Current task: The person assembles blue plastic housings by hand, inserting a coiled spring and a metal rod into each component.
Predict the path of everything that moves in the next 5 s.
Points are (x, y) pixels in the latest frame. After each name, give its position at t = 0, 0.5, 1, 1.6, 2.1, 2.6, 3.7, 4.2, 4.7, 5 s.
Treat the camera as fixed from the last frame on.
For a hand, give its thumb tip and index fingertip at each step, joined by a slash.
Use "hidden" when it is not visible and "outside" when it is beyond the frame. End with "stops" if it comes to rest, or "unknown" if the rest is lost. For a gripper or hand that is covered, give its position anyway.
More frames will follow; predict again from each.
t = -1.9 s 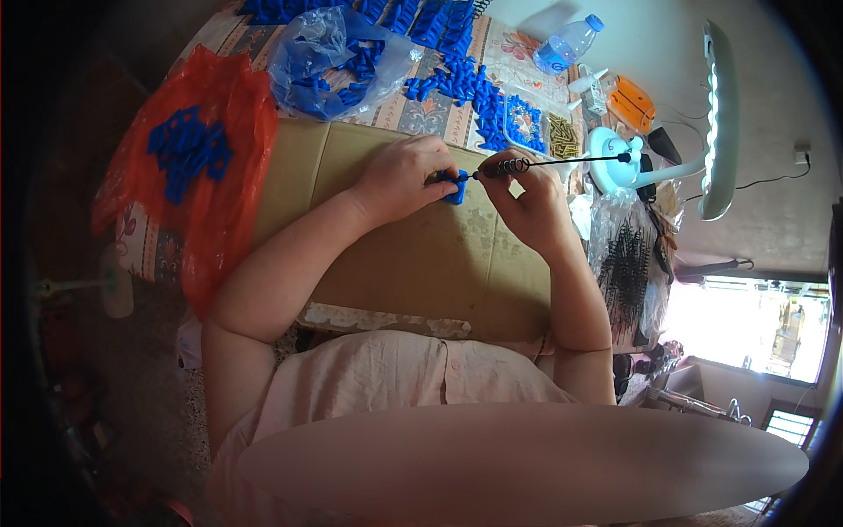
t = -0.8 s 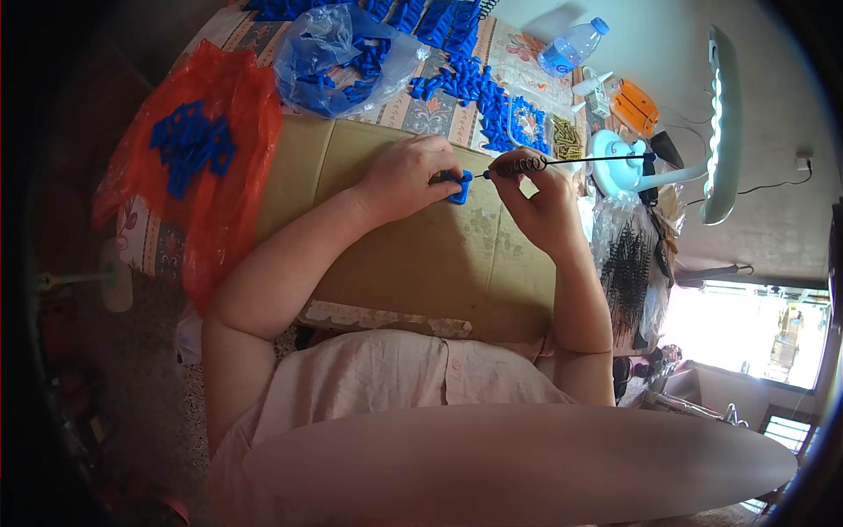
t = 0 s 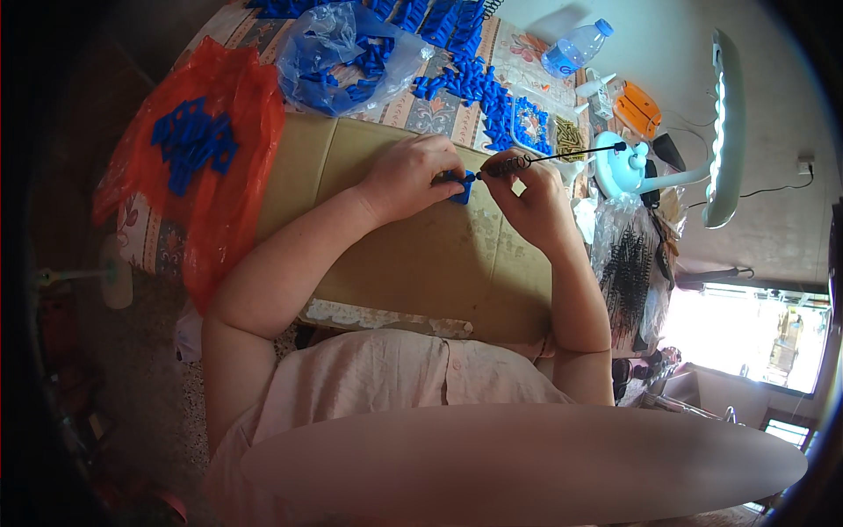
black metal rod with coiled spring: (536, 159) (525, 154) (524, 152) (527, 152) (522, 147) (521, 145) (505, 140) (491, 119) (533, 83) (540, 68)
blue plastic housing: (462, 188) (458, 181) (463, 188) (462, 181) (463, 187) (466, 191) (456, 193) (461, 192) (518, 197) (527, 192)
left hand: (453, 187)/(453, 174) (473, 184)/(471, 165) (475, 182)/(474, 167) (469, 179)/(474, 163) (476, 176)/(481, 159) (479, 172)/(479, 165) (476, 170)/(476, 163) (473, 164)/(472, 156) (529, 146)/(532, 143) (532, 136)/(536, 131)
right hand: (488, 178)/(487, 172) (481, 177)/(484, 173) (478, 178)/(487, 176) (481, 182)/(495, 175) (485, 169)/(501, 169) (481, 177)/(504, 172) (458, 186)/(466, 175) (463, 187)/(471, 181) (518, 183)/(525, 179) (528, 178)/(530, 175)

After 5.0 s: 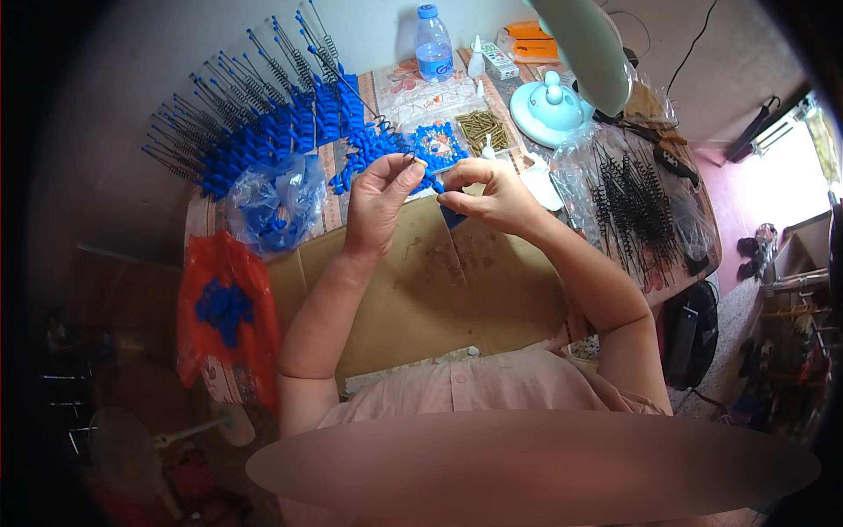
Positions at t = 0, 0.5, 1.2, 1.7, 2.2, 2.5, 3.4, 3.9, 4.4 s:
left hand: (414, 170)/(417, 162) (414, 173)/(419, 165) (412, 175)/(417, 166) (416, 177)/(419, 165) (418, 180)/(422, 170) (419, 181)/(419, 170) (418, 177)/(430, 171) stops

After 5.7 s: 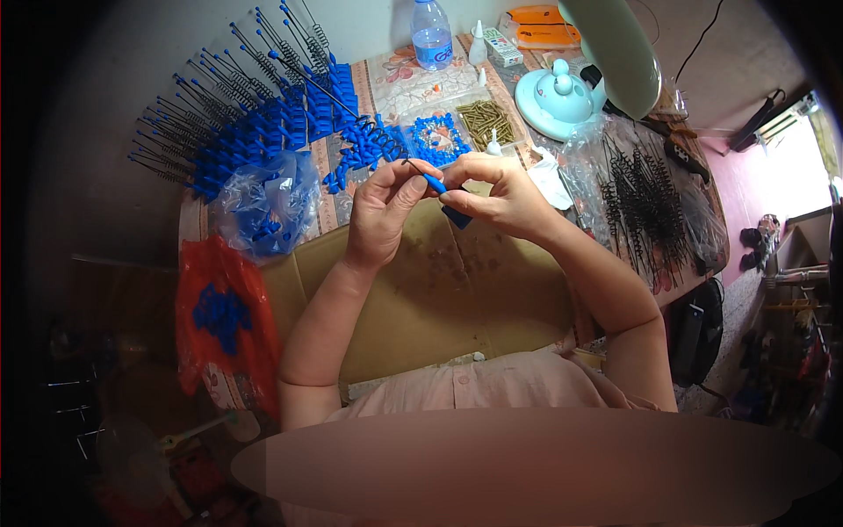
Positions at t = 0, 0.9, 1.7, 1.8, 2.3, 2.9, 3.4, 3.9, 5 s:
black metal rod with coiled spring: (358, 117) (364, 121) (376, 116) (376, 116) (370, 119) (364, 120) (369, 130) (436, 140) (458, 146)
small white glue bottle: (494, 148) (494, 148) (494, 148) (494, 148) (494, 148) (494, 148) (494, 148) (488, 157) (496, 172)
left hand: (417, 181)/(432, 173) (423, 182)/(437, 176) (433, 186)/(442, 178) (433, 185)/(442, 178) (430, 185)/(440, 179) (429, 185)/(436, 173) (424, 183)/(423, 176) (440, 189)/(436, 187) (444, 194)/(440, 191)
right hand: (444, 198)/(444, 194) (447, 200)/(447, 195) (455, 196)/(450, 201) (455, 197)/(451, 200) (451, 201)/(452, 194) (450, 198)/(450, 192) (448, 203)/(447, 193) (497, 177)/(492, 168) (499, 185)/(506, 165)

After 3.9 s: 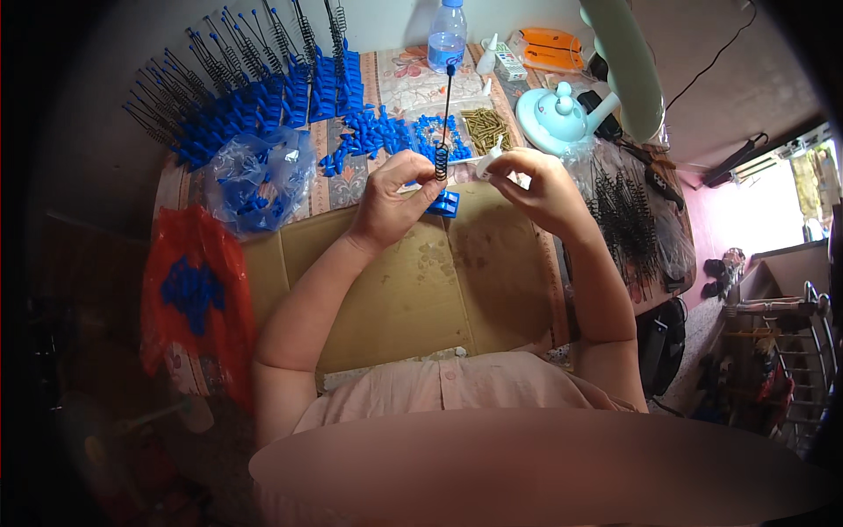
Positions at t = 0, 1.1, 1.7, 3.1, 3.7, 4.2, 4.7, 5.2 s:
black metal rod with coiled spring: (444, 138) (463, 148) (460, 150) (465, 146) stops
small white glue bottle: (490, 162) (493, 178) (499, 215) (492, 210) stops
right hand: (495, 181)/(492, 172) (494, 190)/(502, 172) (501, 228)/(490, 201) (499, 225)/(485, 200) (500, 222)/(486, 199) stops

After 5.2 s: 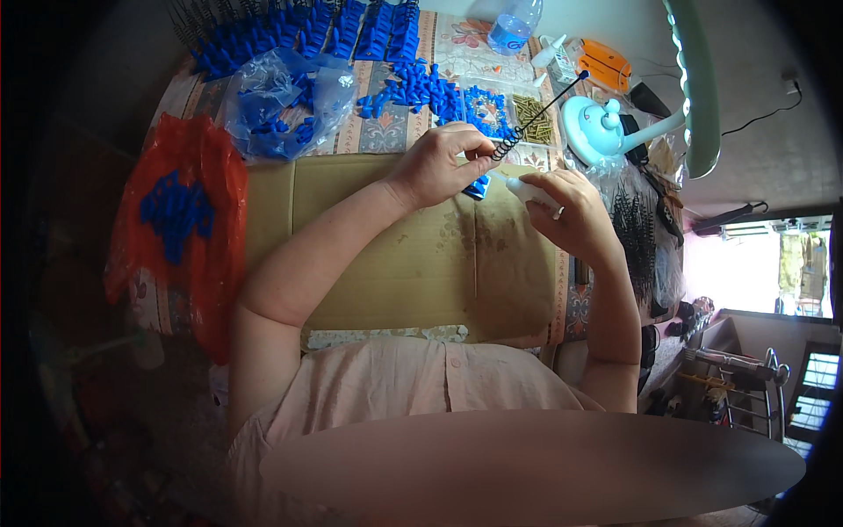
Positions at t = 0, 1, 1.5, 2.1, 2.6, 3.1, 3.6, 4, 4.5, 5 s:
black metal rod with coiled spring: (524, 128) (521, 128) (523, 129) (512, 124) (509, 121) (508, 122) (500, 115) (481, 91) (465, 79) (463, 78)
blue plastic housing: (477, 187) (477, 187) (477, 186) (478, 187) (478, 185) (479, 187) (483, 191) (487, 201) stops
small white glue bottle: (532, 194) (537, 199) (540, 198) (566, 189) (551, 154) (548, 157) stops
left hand: (492, 164)/(487, 156) (488, 165)/(486, 157) (489, 165)/(487, 157) (484, 162)/(482, 157) (485, 161)/(482, 157) (484, 163)/(481, 158) (487, 166)/(483, 161) (485, 155)/(488, 149) (479, 148)/(484, 143) (478, 154)/(483, 149)
right hand: (537, 207)/(527, 182) (541, 211)/(531, 183) (544, 211)/(534, 184) (564, 197)/(562, 171) (542, 161)/(554, 146) (547, 165)/(557, 142) (533, 190)/(539, 186) (484, 193)/(487, 185) stops

